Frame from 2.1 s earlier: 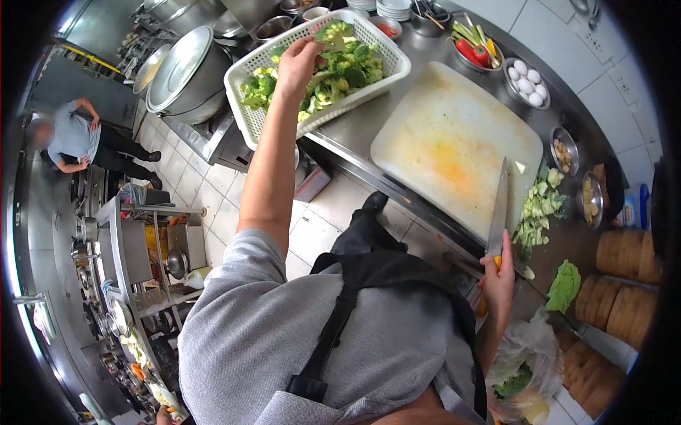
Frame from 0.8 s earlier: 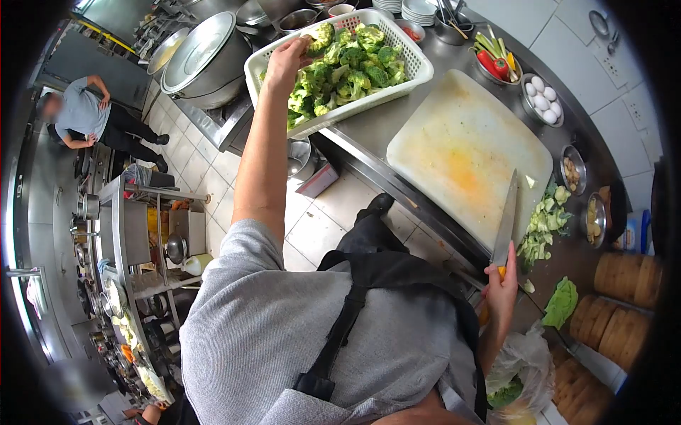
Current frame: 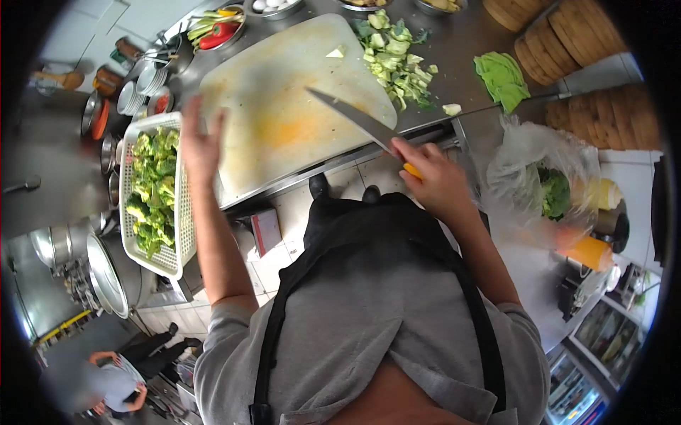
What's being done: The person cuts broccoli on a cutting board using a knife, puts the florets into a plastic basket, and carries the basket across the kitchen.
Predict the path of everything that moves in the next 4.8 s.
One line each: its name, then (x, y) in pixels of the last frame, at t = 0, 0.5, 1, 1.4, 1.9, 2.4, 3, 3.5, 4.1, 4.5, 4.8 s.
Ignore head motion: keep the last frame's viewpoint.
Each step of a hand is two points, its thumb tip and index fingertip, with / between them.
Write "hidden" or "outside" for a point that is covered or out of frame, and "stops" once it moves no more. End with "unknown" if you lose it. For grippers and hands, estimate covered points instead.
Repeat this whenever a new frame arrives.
chef's knife with orange handle: (375, 130) (495, 185) (503, 274) (510, 275) (515, 265) (454, 153) (358, 126) (343, 119) (325, 105) (396, 102) (394, 109)
head of broccoli: (553, 192) (553, 192) (556, 201) (570, 211) (577, 142) (287, 59) (280, 80) (282, 91) (284, 92) (270, 97) (256, 108)
left hand: (220, 111)/(200, 94) (454, 55)/(448, 37) (550, 208)/(571, 185) (569, 216)/(587, 193) (585, 153)/(581, 126) (296, 68)/(256, 43) (298, 73)/(265, 55) (294, 71)/(257, 70) (294, 77)/(260, 70) (269, 102)/(255, 76) (260, 116)/(232, 91)
right hand: (408, 175)/(395, 144) (487, 230)/(505, 201) (470, 307)/(489, 298) (477, 306)/(497, 297) (489, 307)/(505, 293) (462, 204)/(466, 170) (391, 168)/(375, 121) (381, 173)/(363, 127) (356, 158)/(341, 113) (403, 113)/(396, 77) (421, 147)/(407, 99)

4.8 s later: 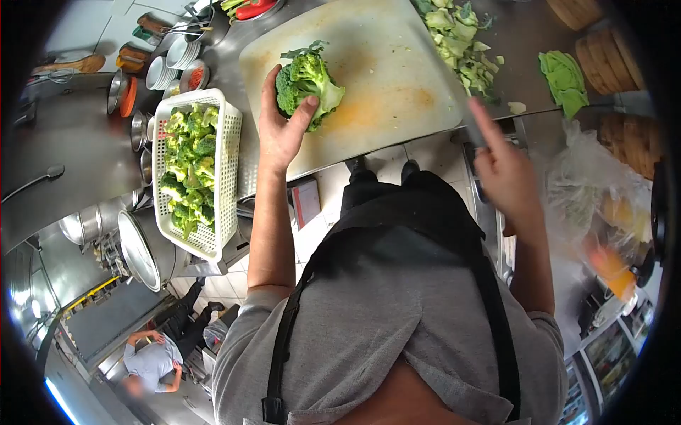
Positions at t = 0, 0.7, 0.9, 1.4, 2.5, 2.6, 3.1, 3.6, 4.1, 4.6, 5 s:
chef's knife with orange handle: (466, 106) (381, 106) (380, 104) (402, 91) (394, 138) (390, 135) (369, 118) (349, 108) (369, 113) (359, 123) (347, 114)
head of broccoli: (308, 87) (316, 77) (314, 76) (337, 80) (322, 77) (318, 76) (313, 72) (306, 72) (310, 70) stops
left hand: (314, 99)/(279, 67) (329, 82)/(284, 65) (327, 84)/(284, 65) (346, 97)/(311, 62) (308, 85)/(291, 75) (304, 83)/(287, 73) (295, 78)/(280, 69) (283, 82)/(269, 76) (283, 78)/(277, 71) (278, 87)/(270, 83) (280, 79)/(273, 76)
right hand: (490, 152)/(483, 99) (441, 169)/(407, 124) (435, 166)/(404, 120) (432, 155)/(414, 105) (450, 200)/(424, 151) (445, 196)/(419, 146) (427, 181)/(394, 128) (396, 148)/(361, 104) (398, 131)/(370, 95) (392, 148)/(360, 105) (391, 150)/(359, 107)

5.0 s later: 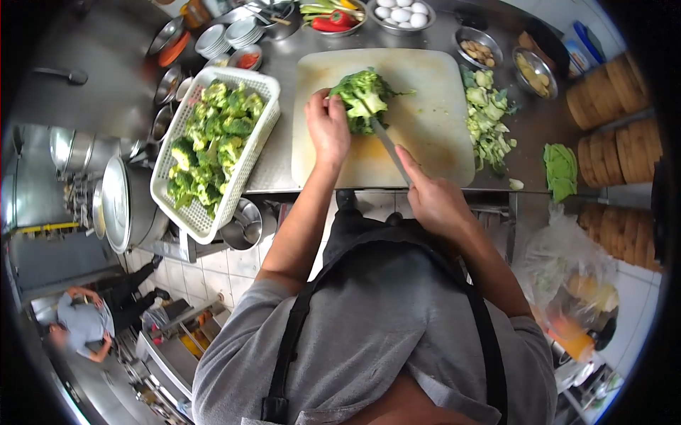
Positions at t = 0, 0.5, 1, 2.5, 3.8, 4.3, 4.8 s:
chef's knife with orange handle: (389, 149) (401, 161) (396, 82) (478, 85) (399, 172) (396, 167) (423, 190)
head of broccoli: (362, 98) (361, 99) (363, 97) (408, 88) stops
large broccoli piece: hidden hidden hidden (366, 123) (356, 130) stops
left hand: (337, 97)/(331, 91) (334, 97)/(336, 92) (370, 112)/(329, 88) (370, 140)/(369, 95) (353, 145)/(340, 123) stops
right hand: (416, 190)/(402, 146) (421, 191)/(411, 153) (383, 104)/(400, 64) (475, 110)/(488, 84) (442, 226)/(422, 185) (428, 217)/(414, 176) (443, 218)/(432, 179)

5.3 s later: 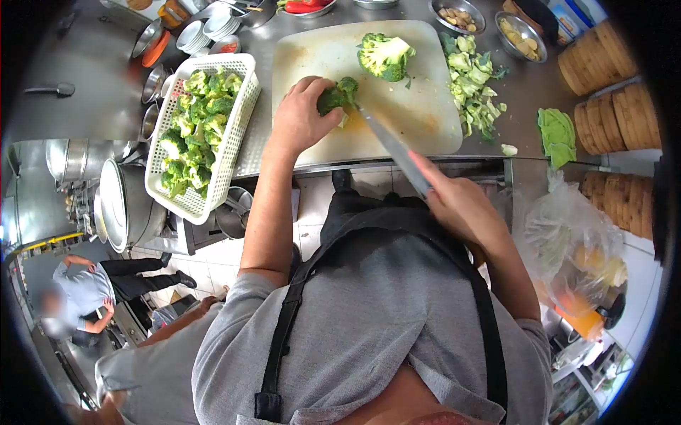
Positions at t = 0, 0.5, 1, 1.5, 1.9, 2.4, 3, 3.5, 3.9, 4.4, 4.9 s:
chef's knife with orange handle: (402, 157) (388, 143) (389, 143) (402, 145) (401, 141) (426, 141) (412, 147) (366, 96) (370, 82) (370, 75) (392, 76)
large broccoli piece: (332, 100) (328, 103) (299, 85) stops
small broccoli floret: (348, 86) (348, 86) (348, 86) (360, 97) (357, 97) (351, 94) (199, 111) hidden hidden hidden hidden
left hand: (336, 111)/(329, 83) (334, 112)/(328, 87) (308, 92)/(306, 64) (354, 108)/(354, 89) (352, 108)/(354, 88) (346, 110)/(342, 89) (230, 99)/(233, 88) (249, 156)/(250, 169) outside (49, 162)/(74, 67) (216, 57)/(217, 34)
right hand: (434, 193)/(416, 149) (419, 179)/(398, 136) (428, 189)/(406, 145) (442, 214)/(426, 167) (439, 211)/(425, 163) (452, 195)/(443, 152) (440, 191)/(429, 149) (386, 128)/(380, 99) (376, 111)/(376, 95) (383, 106)/(381, 90) (396, 118)/(399, 92)

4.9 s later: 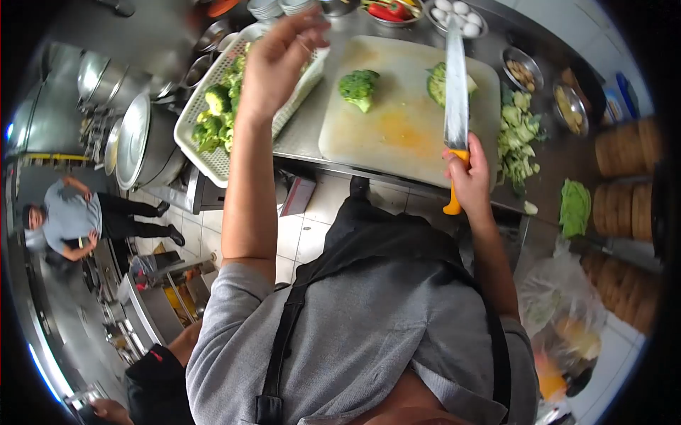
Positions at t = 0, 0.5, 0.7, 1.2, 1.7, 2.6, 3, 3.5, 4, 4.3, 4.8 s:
chef's knife with orange handle: (456, 112) (475, 182) (462, 179) (441, 164) (433, 148) (441, 175) (431, 172) (468, 176) (420, 167) (419, 156) (427, 158)
large broccoli piece: (359, 89) (382, 98) (403, 103) (408, 101) (410, 102) (390, 123) (389, 131) (379, 114) (382, 108) (382, 107) (373, 85)
left hand: (314, 34)/(319, 11) (375, 104)/(379, 80) (402, 105)/(401, 86) (418, 98)/(411, 82) (419, 98)/(411, 82) (393, 142)/(391, 98) (406, 153)/(382, 113) (385, 128)/(370, 93) (377, 120)/(384, 91) (377, 122)/(385, 91) (371, 96)/(361, 69)
right hand: (448, 151)/(457, 128) (474, 224)/(486, 186) (469, 233)/(478, 186) (456, 220)/(454, 177) (452, 203)/(445, 159) (457, 227)/(454, 181) (449, 224)/(443, 181) (476, 223)/(474, 179) (455, 226)/(434, 183) (458, 213)/(434, 170) (467, 210)/(442, 168)

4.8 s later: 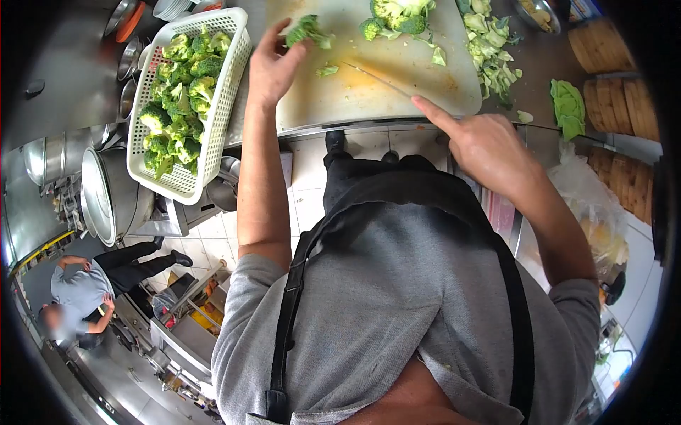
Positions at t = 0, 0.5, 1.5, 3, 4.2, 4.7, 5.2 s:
chef's knife with orange handle: (396, 89) (489, 130) (385, 95) (421, 123) (432, 126) (427, 124) (471, 129)
large broccoli piece: (308, 32) (298, 32) (326, 52) (268, 62) hidden hidden hidden
left hand: (308, 43)/(288, 20) (295, 41)/(278, 29) (316, 69)/(311, 44) (241, 68)/(282, 62) (150, 54)/(129, 49) (517, 298)/(525, 282) (370, 30)/outside
right hand: (460, 135)/(416, 95) (501, 154)/(497, 113) (434, 146)/(407, 107) (449, 155)/(433, 114) (462, 167)/(449, 127) (455, 172)/(445, 128) (482, 171)/(483, 123)

